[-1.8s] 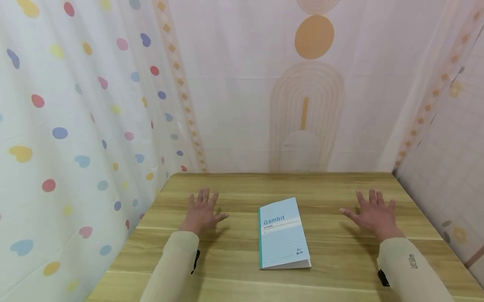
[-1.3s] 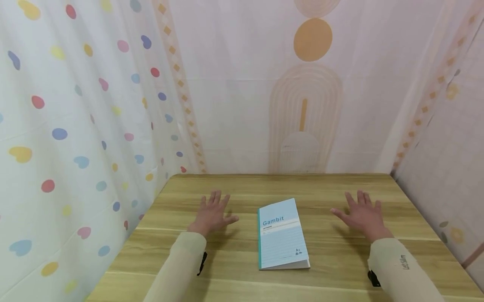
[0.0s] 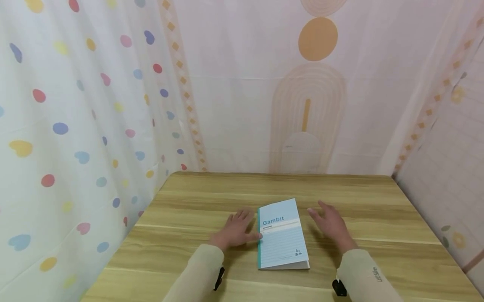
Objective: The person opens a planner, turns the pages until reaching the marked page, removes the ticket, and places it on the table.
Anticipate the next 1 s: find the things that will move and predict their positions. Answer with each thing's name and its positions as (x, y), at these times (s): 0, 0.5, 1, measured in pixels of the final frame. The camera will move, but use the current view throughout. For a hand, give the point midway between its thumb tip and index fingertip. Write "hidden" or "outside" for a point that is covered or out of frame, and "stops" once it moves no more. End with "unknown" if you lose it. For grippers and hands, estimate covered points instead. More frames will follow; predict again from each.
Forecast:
left hand: (247, 222) (253, 230) (253, 233)
right hand: (303, 204) (289, 210) (284, 213)

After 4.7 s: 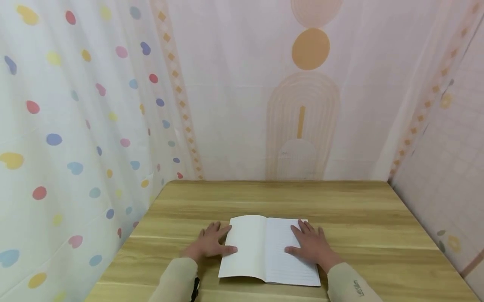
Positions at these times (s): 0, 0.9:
right hand: (277, 236) (291, 226)

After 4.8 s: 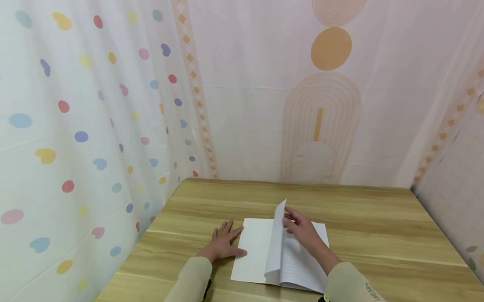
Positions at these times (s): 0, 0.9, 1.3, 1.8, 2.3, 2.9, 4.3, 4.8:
right hand: (272, 213) (265, 248) (290, 236) (304, 232) (304, 233) (302, 230) (274, 215) (262, 251)

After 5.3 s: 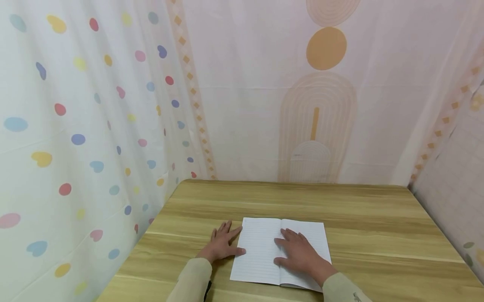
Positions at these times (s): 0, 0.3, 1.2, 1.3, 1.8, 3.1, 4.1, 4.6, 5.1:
right hand: (265, 248) (282, 237) (303, 231) (302, 232) (303, 231) (289, 209) (261, 251) (278, 243) (305, 231)

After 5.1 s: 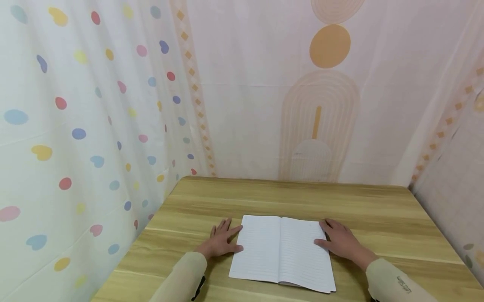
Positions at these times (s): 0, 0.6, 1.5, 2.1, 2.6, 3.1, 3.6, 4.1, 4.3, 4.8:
right hand: (305, 230) (304, 232) (300, 216) (289, 207) (266, 229) (262, 250) (283, 240) (306, 230) stops

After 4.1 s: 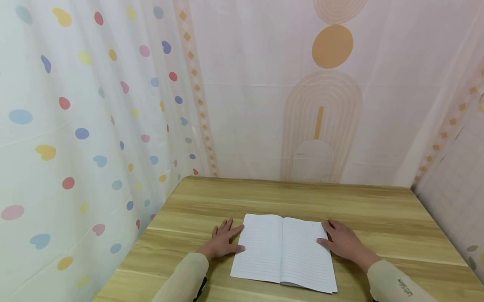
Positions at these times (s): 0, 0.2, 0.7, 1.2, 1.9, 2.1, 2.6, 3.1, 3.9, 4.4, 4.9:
right hand: (308, 230) (307, 231) (307, 231) (306, 233) (303, 214) (301, 207) (288, 203) (266, 235) (280, 243) (306, 230) (306, 230)

